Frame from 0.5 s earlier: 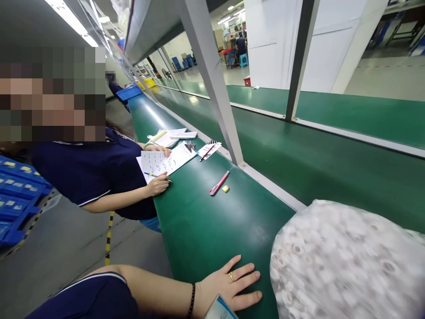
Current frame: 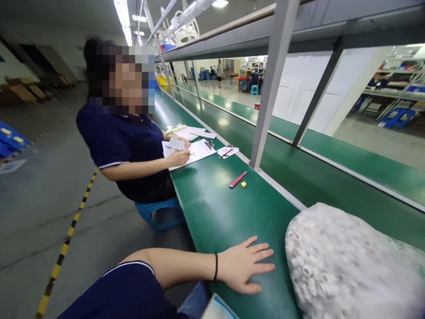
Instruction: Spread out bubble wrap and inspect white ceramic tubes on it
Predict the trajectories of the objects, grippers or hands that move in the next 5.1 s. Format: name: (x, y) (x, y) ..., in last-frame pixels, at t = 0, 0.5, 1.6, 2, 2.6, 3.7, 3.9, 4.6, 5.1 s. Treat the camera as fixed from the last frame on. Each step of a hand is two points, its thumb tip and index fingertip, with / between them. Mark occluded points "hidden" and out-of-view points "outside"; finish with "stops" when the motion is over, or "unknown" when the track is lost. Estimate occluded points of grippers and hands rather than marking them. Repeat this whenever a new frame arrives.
large plastic bag of white ceramic tubes: (352, 266) (352, 266) (364, 279) (340, 271) (382, 318) (354, 287) (356, 287) (370, 300) (363, 300)

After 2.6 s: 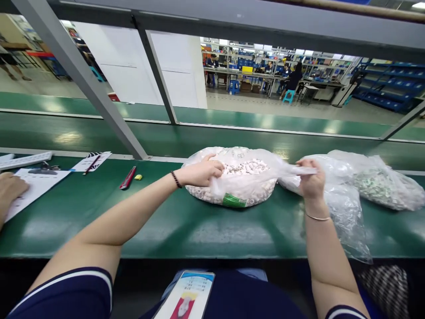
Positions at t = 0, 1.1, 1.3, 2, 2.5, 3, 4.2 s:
left hand: (213, 181)/(212, 181) (239, 190)/(239, 164) (221, 165)/(222, 168) (213, 152)/(213, 152) (201, 143)/(210, 147) (225, 171)/(218, 156) (199, 184)/(196, 186)
right hand: (302, 162)/(299, 165) (254, 169)/(253, 159) (254, 161)/(257, 150) (272, 149)/(267, 144) (226, 151)/(226, 147) (223, 149)/(220, 148) (242, 185)/(236, 179)

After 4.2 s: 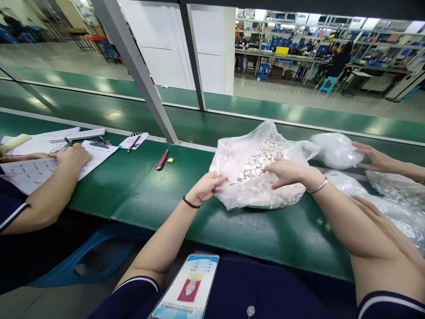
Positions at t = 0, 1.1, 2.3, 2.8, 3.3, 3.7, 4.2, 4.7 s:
large plastic bag of white ceramic tubes: (260, 170) (257, 171) (250, 175) (251, 170) (259, 169) (260, 168) (259, 171) (255, 179)
left hand: (230, 177)/(225, 178) (243, 199)/(248, 196) (249, 138)/(248, 141) (231, 126)/(228, 123) (219, 183)/(212, 177) (213, 164)/(210, 171) (222, 170)/(207, 153) (224, 164)/(223, 163)
right hand: (271, 184)/(265, 177) (296, 204)/(278, 192) (296, 156)/(292, 149) (321, 157)/(324, 152) (293, 199)/(293, 197) (310, 195)/(311, 204) (297, 187)/(320, 174) (290, 185)/(300, 182)

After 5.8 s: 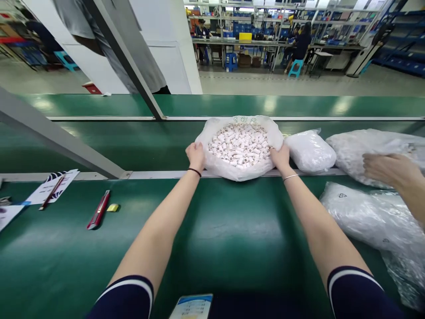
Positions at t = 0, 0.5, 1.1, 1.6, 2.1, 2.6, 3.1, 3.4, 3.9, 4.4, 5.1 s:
small clear bag stuffed with plastic wrap: (352, 211) (352, 211) (352, 211) (352, 211) (352, 211) (352, 211) (352, 211) (352, 211) (344, 205) (296, 213) (239, 229)
left hand: (199, 144)/(202, 146) (219, 172)/(220, 172) (218, 180)/(220, 184) (249, 237)/(253, 210) (247, 235)/(252, 210) (246, 236)/(251, 210) (245, 236)/(252, 211) (245, 234)/(251, 211) (247, 230)/(249, 212) (259, 262)/(263, 218) (229, 258)/(225, 231)
right hand: (272, 150)/(279, 146) (260, 177)/(261, 173) (269, 180)/(266, 185) (255, 213)/(246, 203) (252, 219)/(239, 208) (251, 219)/(239, 208) (251, 221)/(238, 207) (250, 221)/(239, 206) (363, 205)/(370, 194) (315, 229)/(323, 220) (279, 245)/(279, 234)

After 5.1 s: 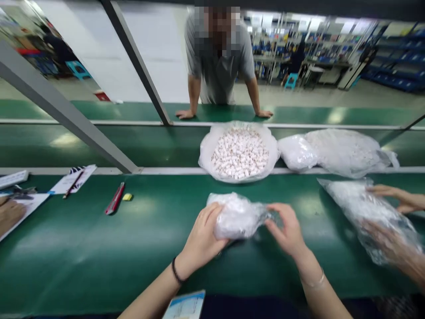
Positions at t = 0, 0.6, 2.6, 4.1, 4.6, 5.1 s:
small clear bag stuffed with plastic wrap: (236, 217) (211, 215) (179, 192) (163, 172) stops
left hand: (227, 232)/(224, 208) (219, 241)/(215, 199) (170, 197)/(181, 179) (212, 199)/(204, 194) (221, 212)/(219, 199) (204, 195)/(200, 198)
right hand: (267, 221)/(267, 214) (240, 229)/(238, 227) unknown

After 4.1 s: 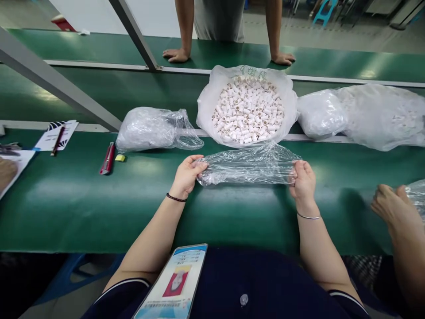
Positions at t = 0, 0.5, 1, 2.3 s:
clear plastic wrap sheet: (248, 167) (253, 165) (256, 171) (241, 179)
left hand: (212, 164)/(203, 158) (223, 178)/(220, 164) (202, 159)/(199, 162) (189, 152)/(193, 159)
right hand: (296, 160)/(292, 166) (303, 159)/(296, 165) (331, 158)/(307, 155) (295, 163)/(289, 169)

